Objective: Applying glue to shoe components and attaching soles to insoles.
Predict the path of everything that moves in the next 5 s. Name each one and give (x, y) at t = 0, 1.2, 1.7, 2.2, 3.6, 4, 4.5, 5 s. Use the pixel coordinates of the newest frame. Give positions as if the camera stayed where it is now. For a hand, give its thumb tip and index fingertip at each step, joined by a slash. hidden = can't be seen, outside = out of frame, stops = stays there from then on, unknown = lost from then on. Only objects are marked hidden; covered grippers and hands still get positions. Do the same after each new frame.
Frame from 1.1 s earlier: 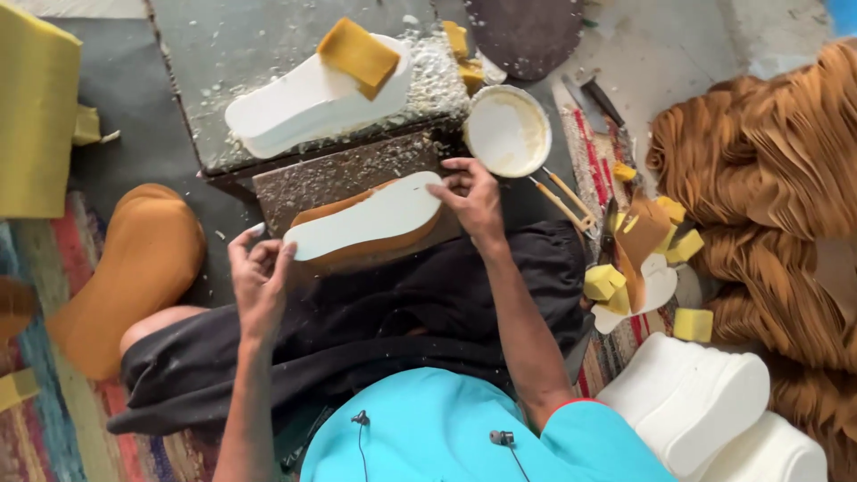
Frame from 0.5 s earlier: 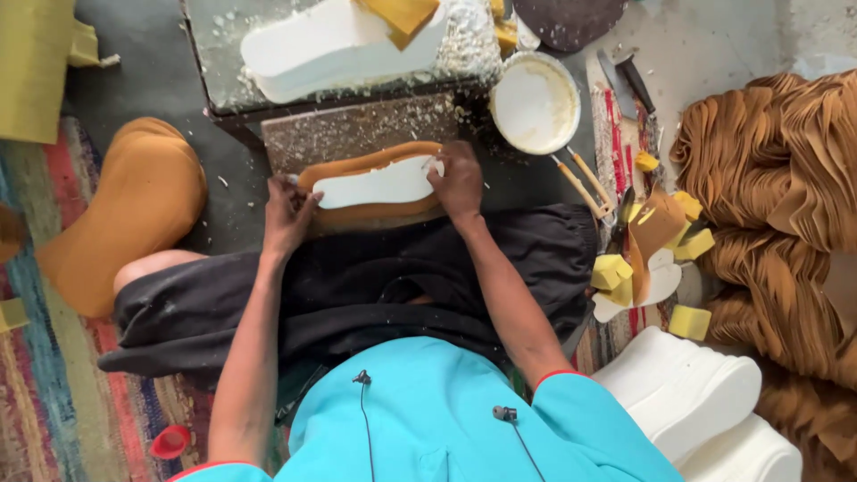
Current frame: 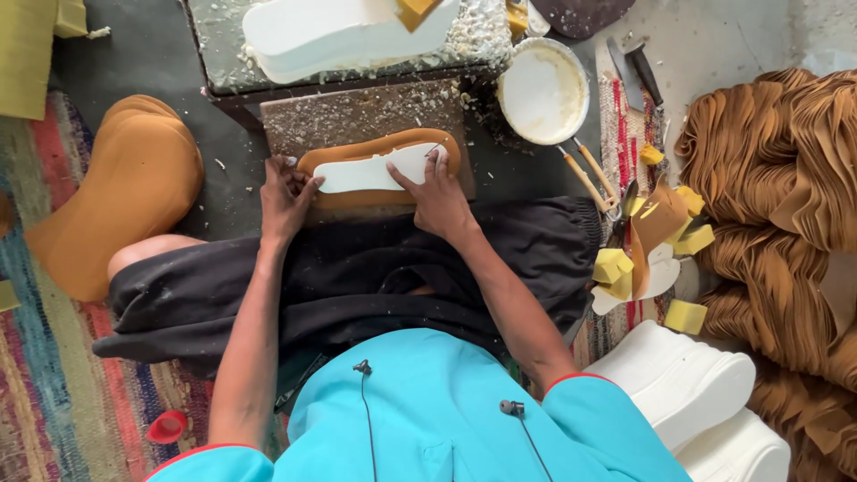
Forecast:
brown sole-shaped sheet: (120, 198) (110, 180) (356, 132) (344, 160) (391, 168) (376, 172) (388, 178) (388, 178)
yellow-orange glue sponge: (418, 8) (418, 8) (418, 8) (418, 8) (418, 8) (418, 8) (418, 8) (535, 11)
left hand: (320, 177)/(293, 164) (96, 165)/(54, 167) (368, 170)/(380, 148) (348, 160)/(354, 133) (309, 184)/(307, 169) (300, 177)/(289, 174) (280, 166)/(261, 155) (282, 75)/(280, 50)
right hand: (421, 199)/(391, 161) (415, 207)/(386, 164) (412, 216)/(386, 175) (414, 214)/(386, 176) (454, 149)/(455, 138) (425, 149)/(440, 145) (467, 124)/(482, 127) (527, 53)/(546, 10)

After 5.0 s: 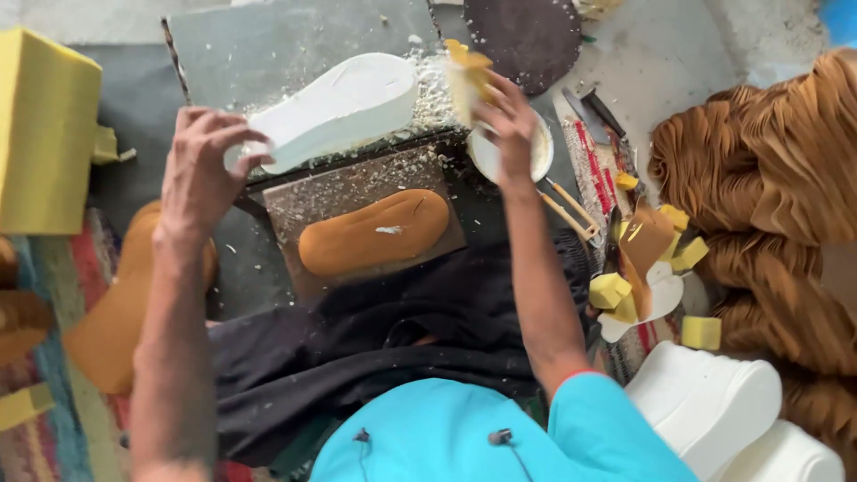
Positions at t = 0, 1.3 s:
yellow-orange glue sponge: (467, 78) (342, 70)
right hand: (471, 110)/(480, 73) (364, 112)/(352, 88)

